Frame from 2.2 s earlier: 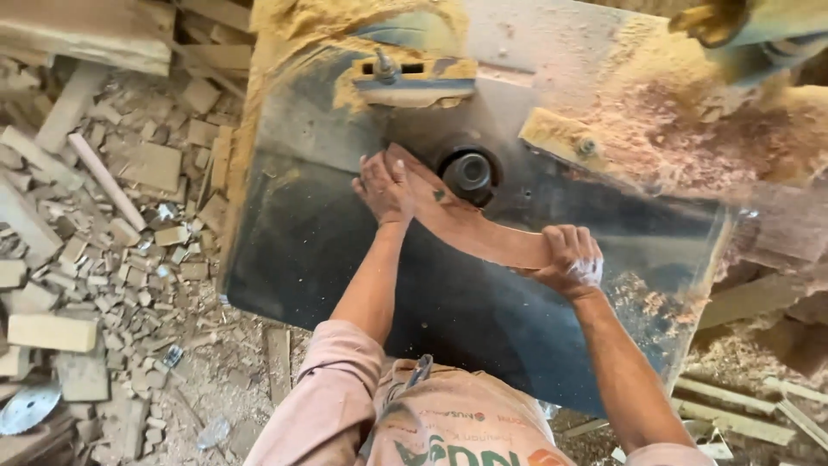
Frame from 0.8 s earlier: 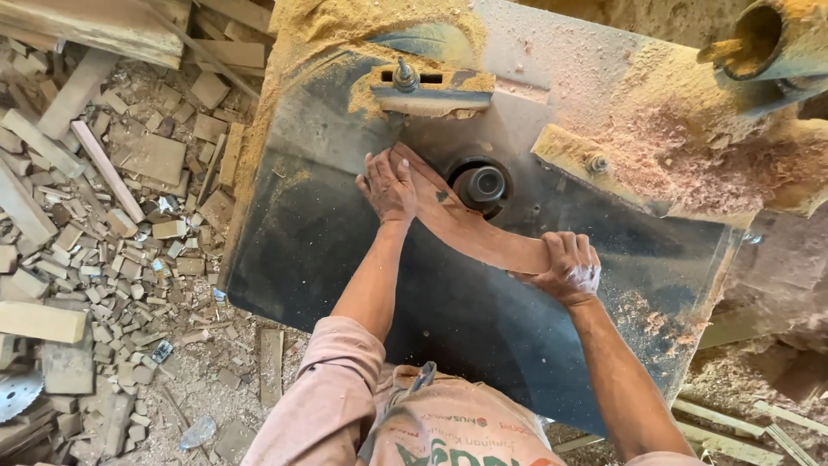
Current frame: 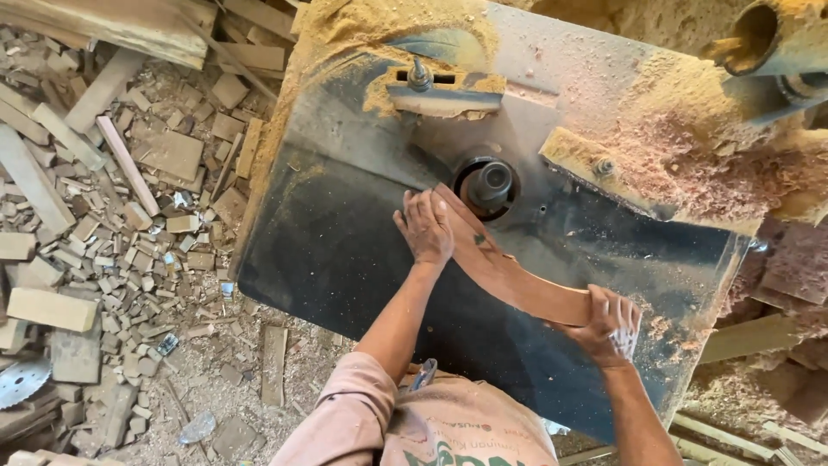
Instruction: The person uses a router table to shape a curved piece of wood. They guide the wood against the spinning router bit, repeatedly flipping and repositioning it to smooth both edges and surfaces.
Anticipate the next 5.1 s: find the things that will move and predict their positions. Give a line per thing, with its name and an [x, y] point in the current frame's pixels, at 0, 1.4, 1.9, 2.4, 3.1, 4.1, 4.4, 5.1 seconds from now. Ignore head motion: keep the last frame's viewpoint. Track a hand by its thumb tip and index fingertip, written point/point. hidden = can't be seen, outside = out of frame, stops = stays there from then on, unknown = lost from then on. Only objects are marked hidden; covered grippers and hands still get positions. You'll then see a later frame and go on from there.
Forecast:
curved reddish wood piece: [506, 278] [496, 255] [492, 249] [486, 242] [478, 235] [468, 229] [467, 240] [510, 284]
left hand: [441, 203]/[430, 192] [435, 184]/[422, 173] [430, 177]/[418, 167] [425, 171]/[412, 162] [416, 163]/[405, 155] [410, 155]/[397, 148] [406, 160]/[395, 152] [446, 207]/[434, 198]
right hand: [552, 325]/[590, 287] [545, 301]/[583, 269] [537, 296]/[577, 258] [532, 288]/[573, 251] [524, 281]/[564, 245] [511, 273]/[554, 240] [504, 287]/[545, 251] [553, 331]/[589, 296]

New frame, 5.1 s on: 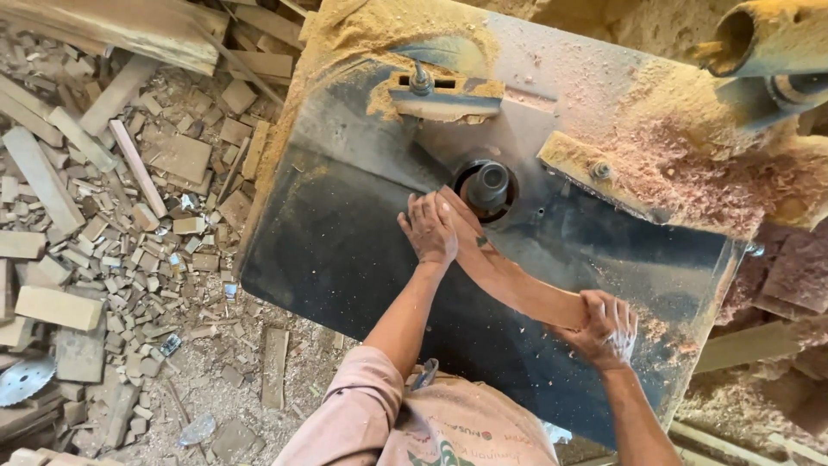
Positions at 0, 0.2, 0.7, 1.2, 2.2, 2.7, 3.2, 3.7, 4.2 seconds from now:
curved reddish wood piece: [506, 281] [504, 277] [502, 272] [498, 266] [500, 269] [496, 263] [494, 256] [509, 280] [505, 274]
left hand: [444, 205]/[433, 196] [444, 201]/[433, 192] [444, 197]/[433, 187] [441, 193]/[430, 182] [443, 195]/[432, 183] [439, 190]/[428, 179] [435, 182]/[423, 171] [450, 207]/[438, 193] [448, 203]/[437, 189]
right hand: [549, 328]/[585, 294] [546, 325]/[584, 290] [546, 323]/[580, 286] [541, 316]/[576, 282] [544, 318]/[579, 282] [545, 314]/[575, 276] [536, 305]/[571, 270] [553, 332]/[588, 294] [552, 322]/[588, 287]

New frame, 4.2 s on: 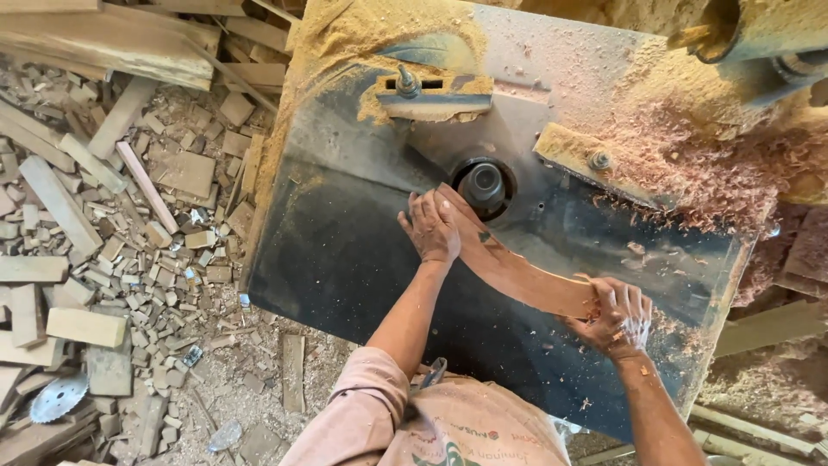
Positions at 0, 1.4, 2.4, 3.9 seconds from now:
curved reddish wood piece: [507, 273] [501, 258] [491, 246] [534, 359]
left hand: [445, 205]/[433, 192] [435, 187]/[423, 178] [425, 177]/[412, 167] [427, 386]/[433, 349]
right hand: [558, 319]/[593, 281] [556, 303]/[585, 265] [541, 291]/[573, 251] [579, 404]/[617, 401]

